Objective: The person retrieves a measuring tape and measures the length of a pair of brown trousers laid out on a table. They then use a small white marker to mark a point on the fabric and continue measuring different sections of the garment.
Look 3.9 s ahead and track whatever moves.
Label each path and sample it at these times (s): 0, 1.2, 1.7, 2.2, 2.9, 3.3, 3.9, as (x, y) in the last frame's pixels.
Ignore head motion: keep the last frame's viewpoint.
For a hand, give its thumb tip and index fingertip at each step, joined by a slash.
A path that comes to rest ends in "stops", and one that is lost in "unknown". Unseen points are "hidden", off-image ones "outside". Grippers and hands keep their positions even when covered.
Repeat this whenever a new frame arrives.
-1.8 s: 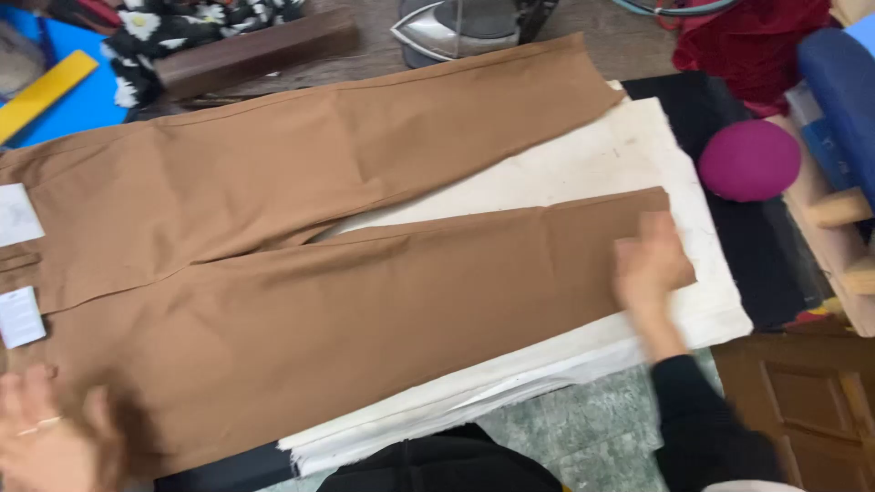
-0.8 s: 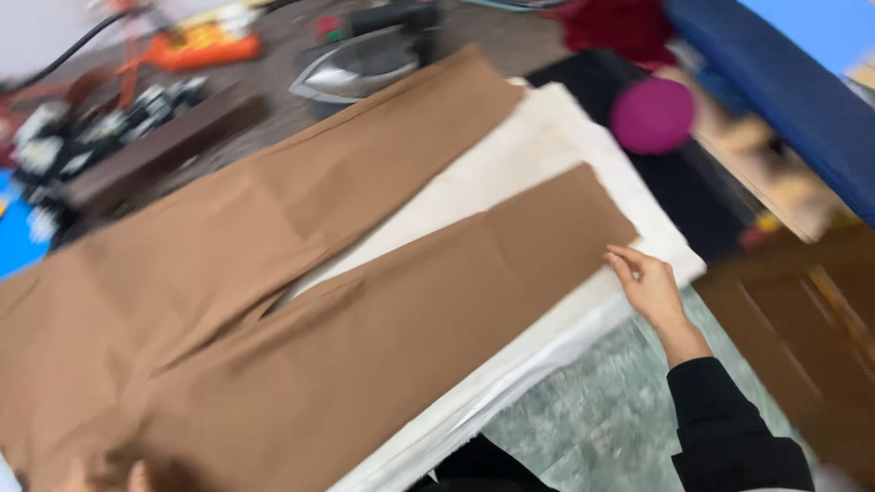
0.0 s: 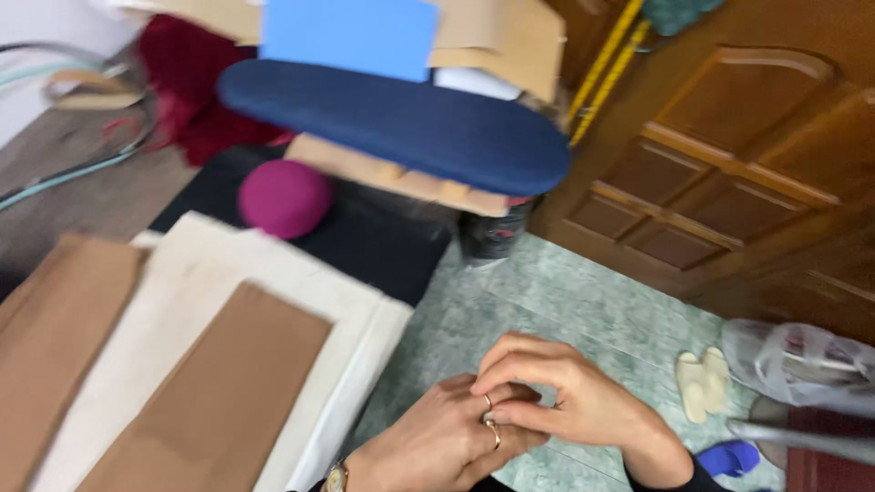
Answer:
yellow and white measuring tape: (603, 68) (603, 68) (612, 26) outside (704, 46) (584, 189) (400, 227)
left hand: (523, 447)/(542, 440) (555, 122)/(573, 105) unknown
right hand: (486, 405)/(472, 397) outside outside outside outside (687, 52)/(700, 50) (541, 81)/(520, 81)

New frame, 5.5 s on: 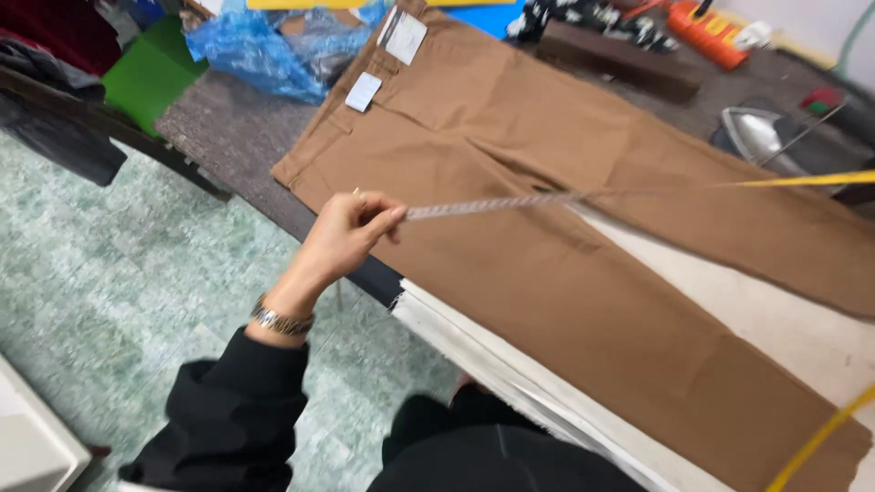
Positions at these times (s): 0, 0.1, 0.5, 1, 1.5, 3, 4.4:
yellow and white measuring tape: (643, 190) (636, 182) (557, 205) (456, 220) (434, 235) (444, 243) (446, 241)
left hand: (403, 212)/(410, 217) (408, 201)/(416, 207) (426, 213)/(427, 220) (329, 179)/(335, 185) (312, 186)/(314, 185) (273, 163)/(275, 153) (288, 170)/(282, 172)

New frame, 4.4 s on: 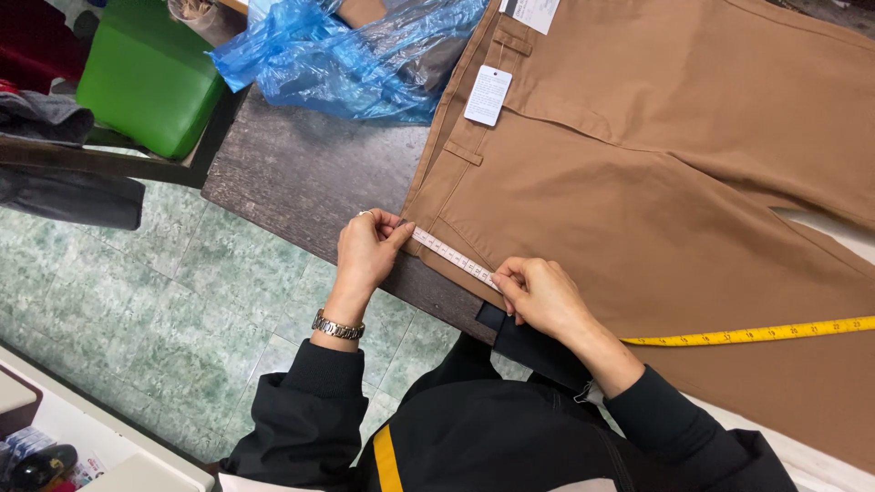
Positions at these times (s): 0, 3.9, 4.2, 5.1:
yellow and white measuring tape: (711, 338) outside (817, 414) (438, 251)
left hand: (411, 229)/(400, 230) (390, 214)/(369, 223) (391, 221)/(376, 225) (411, 244)/(400, 251)
right hand: (498, 280)/(498, 295) outside outside outside

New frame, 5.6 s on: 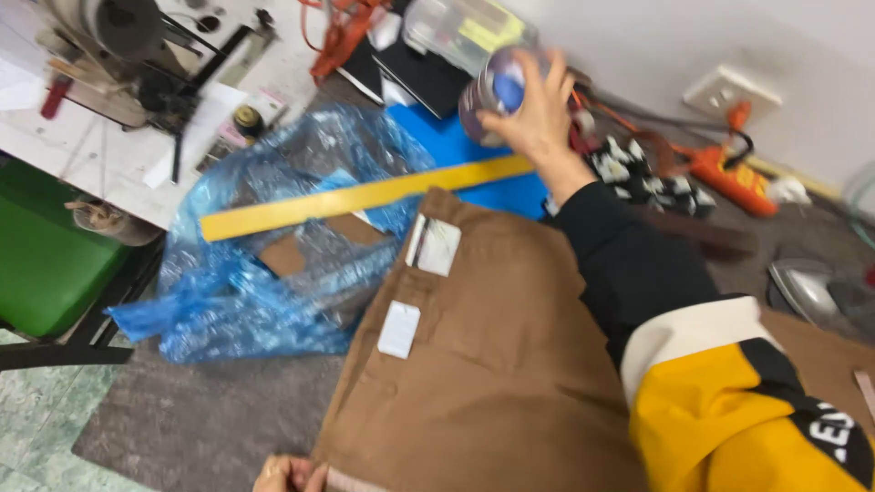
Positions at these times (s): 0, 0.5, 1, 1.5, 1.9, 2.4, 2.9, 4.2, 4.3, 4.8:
round tin with perforated top: (500, 93) (731, 431) outside outside stops
blue tailor's chalk: (507, 92) (751, 447) outside outside outside outside outside outside outside outside
right hand: (483, 124)/(513, 61) (716, 488)/(776, 414) outside outside outside outside outside outside outside outside

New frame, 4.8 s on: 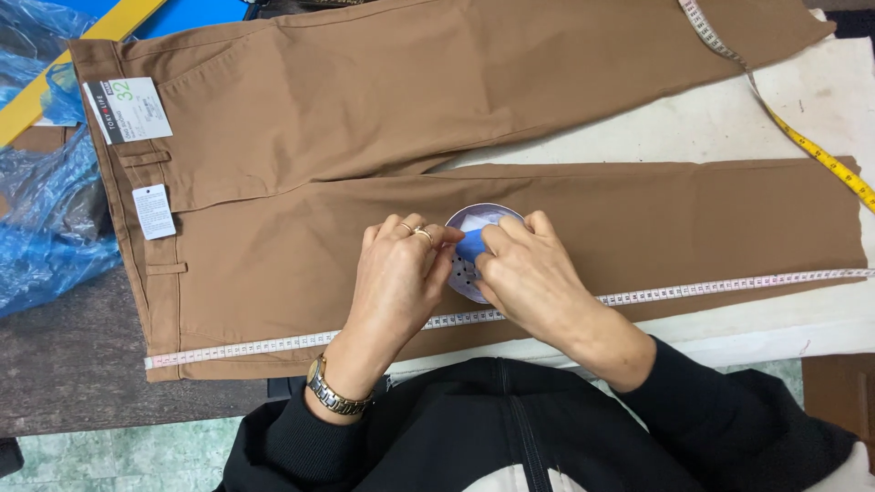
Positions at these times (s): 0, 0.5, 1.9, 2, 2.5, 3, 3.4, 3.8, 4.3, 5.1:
left hand: (446, 258)/(457, 246) (443, 255)/(454, 243) (460, 258)/(467, 248) (467, 262)/(469, 251) (470, 258)/(473, 256) (475, 265)/(475, 247) (479, 262)/(480, 245) (480, 263)/(484, 247) stops
right hand: (483, 284)/(492, 277) (470, 281)/(487, 281) (507, 282)/(501, 286) (509, 277)/(500, 280) (501, 265)/(488, 253) (512, 264)/(505, 269) (489, 279)/(482, 288) (490, 276)/(485, 284) (491, 278)/(484, 284) (496, 273)/(488, 278)

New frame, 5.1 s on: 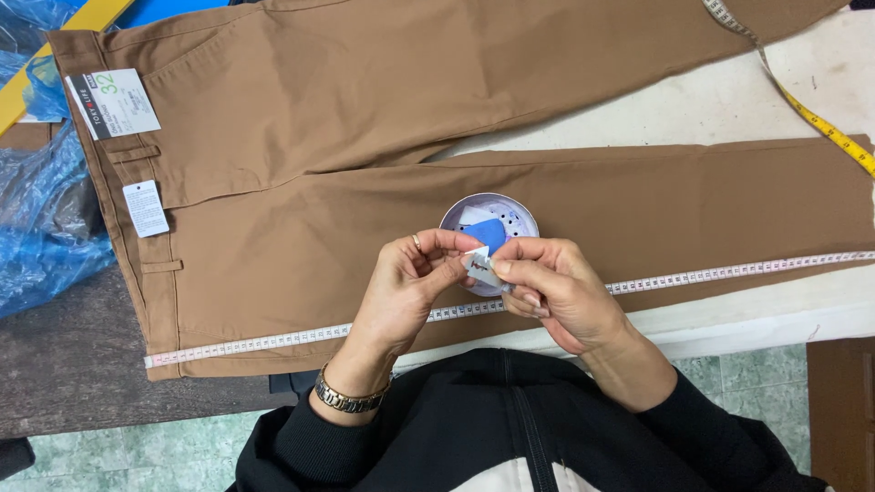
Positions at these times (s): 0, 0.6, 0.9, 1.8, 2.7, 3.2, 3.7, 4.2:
metal razor blade: (483, 269) (480, 272) (495, 251) (494, 257) (481, 274) (498, 255) (486, 269) (486, 271)
right hand: (497, 267)/(488, 272) (494, 271)/(487, 276) (508, 251)/(498, 252) (509, 254)/(495, 255) (495, 272)/(486, 276) (508, 257)/(496, 258) (497, 269)/(490, 273) (498, 267)/(491, 272)

